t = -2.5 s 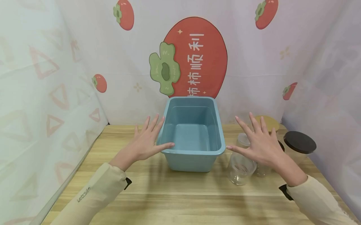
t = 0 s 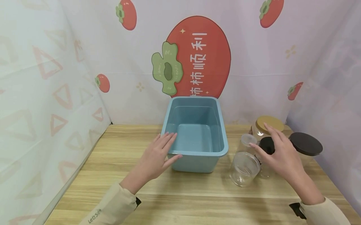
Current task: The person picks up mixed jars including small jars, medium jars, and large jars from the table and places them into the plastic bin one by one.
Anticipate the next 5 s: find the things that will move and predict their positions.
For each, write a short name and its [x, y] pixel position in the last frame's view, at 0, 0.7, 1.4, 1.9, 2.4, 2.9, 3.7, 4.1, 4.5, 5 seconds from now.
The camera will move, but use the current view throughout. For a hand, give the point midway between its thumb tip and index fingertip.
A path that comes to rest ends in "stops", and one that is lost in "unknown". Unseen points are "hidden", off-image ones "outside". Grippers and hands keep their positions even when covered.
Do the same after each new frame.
left hand: [178, 147] [179, 150] [180, 151] stops
right hand: [259, 135] [269, 137] [282, 138] [292, 137] [297, 137] [300, 135] [304, 137] [305, 138] [306, 140] [309, 139]

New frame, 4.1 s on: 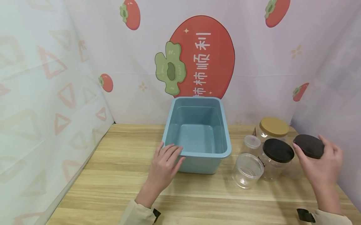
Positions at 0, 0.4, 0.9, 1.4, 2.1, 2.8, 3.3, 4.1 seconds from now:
tall clear jar with black lid: [303, 156] [302, 156] [303, 156] [303, 156] [306, 156] [312, 155] [315, 154] [317, 152]
right hand: [311, 140] [311, 142] [314, 142] [314, 143] [318, 142] [324, 140] [330, 139] [333, 137]

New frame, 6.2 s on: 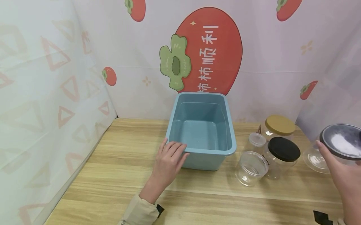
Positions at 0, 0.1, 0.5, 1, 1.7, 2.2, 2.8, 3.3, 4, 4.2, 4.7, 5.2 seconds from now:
tall clear jar with black lid: hidden [331, 151] [330, 149] [331, 145] [328, 137] [323, 132] [315, 127] [309, 124] [302, 121] [299, 120] [295, 117] [287, 115]

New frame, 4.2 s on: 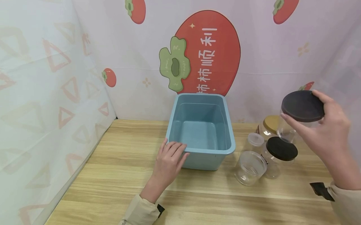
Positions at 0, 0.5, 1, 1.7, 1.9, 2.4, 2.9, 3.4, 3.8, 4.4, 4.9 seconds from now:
tall clear jar with black lid: [296, 119] [292, 117] [284, 114] [274, 112] [272, 111] [268, 110] [263, 107] [259, 105] [254, 103] [245, 101] [239, 101]
right hand: [300, 102] [295, 100] [287, 98] [275, 97] [272, 96] [266, 95] [260, 92] [255, 91] [249, 88] [240, 86] [233, 86]

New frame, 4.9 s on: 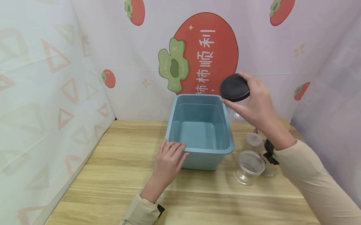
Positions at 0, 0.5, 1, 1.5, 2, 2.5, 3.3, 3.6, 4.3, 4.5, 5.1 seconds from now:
tall clear jar with black lid: [237, 101] [230, 101] [222, 102] [216, 103] [212, 105] [209, 106] [206, 109] [196, 126] stops
right hand: [231, 87] [224, 86] [215, 88] [209, 88] [203, 90] [199, 91] [193, 93] [192, 94] [205, 93] [208, 93] [218, 94]

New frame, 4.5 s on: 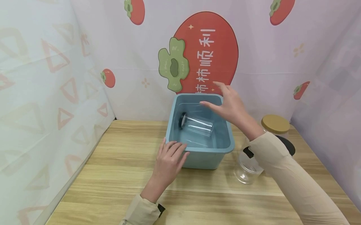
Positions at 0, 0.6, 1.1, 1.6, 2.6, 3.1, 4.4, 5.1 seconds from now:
right hand: [209, 93] [218, 93] [224, 94] [231, 99] [246, 112] [257, 117] [272, 129] [277, 134]

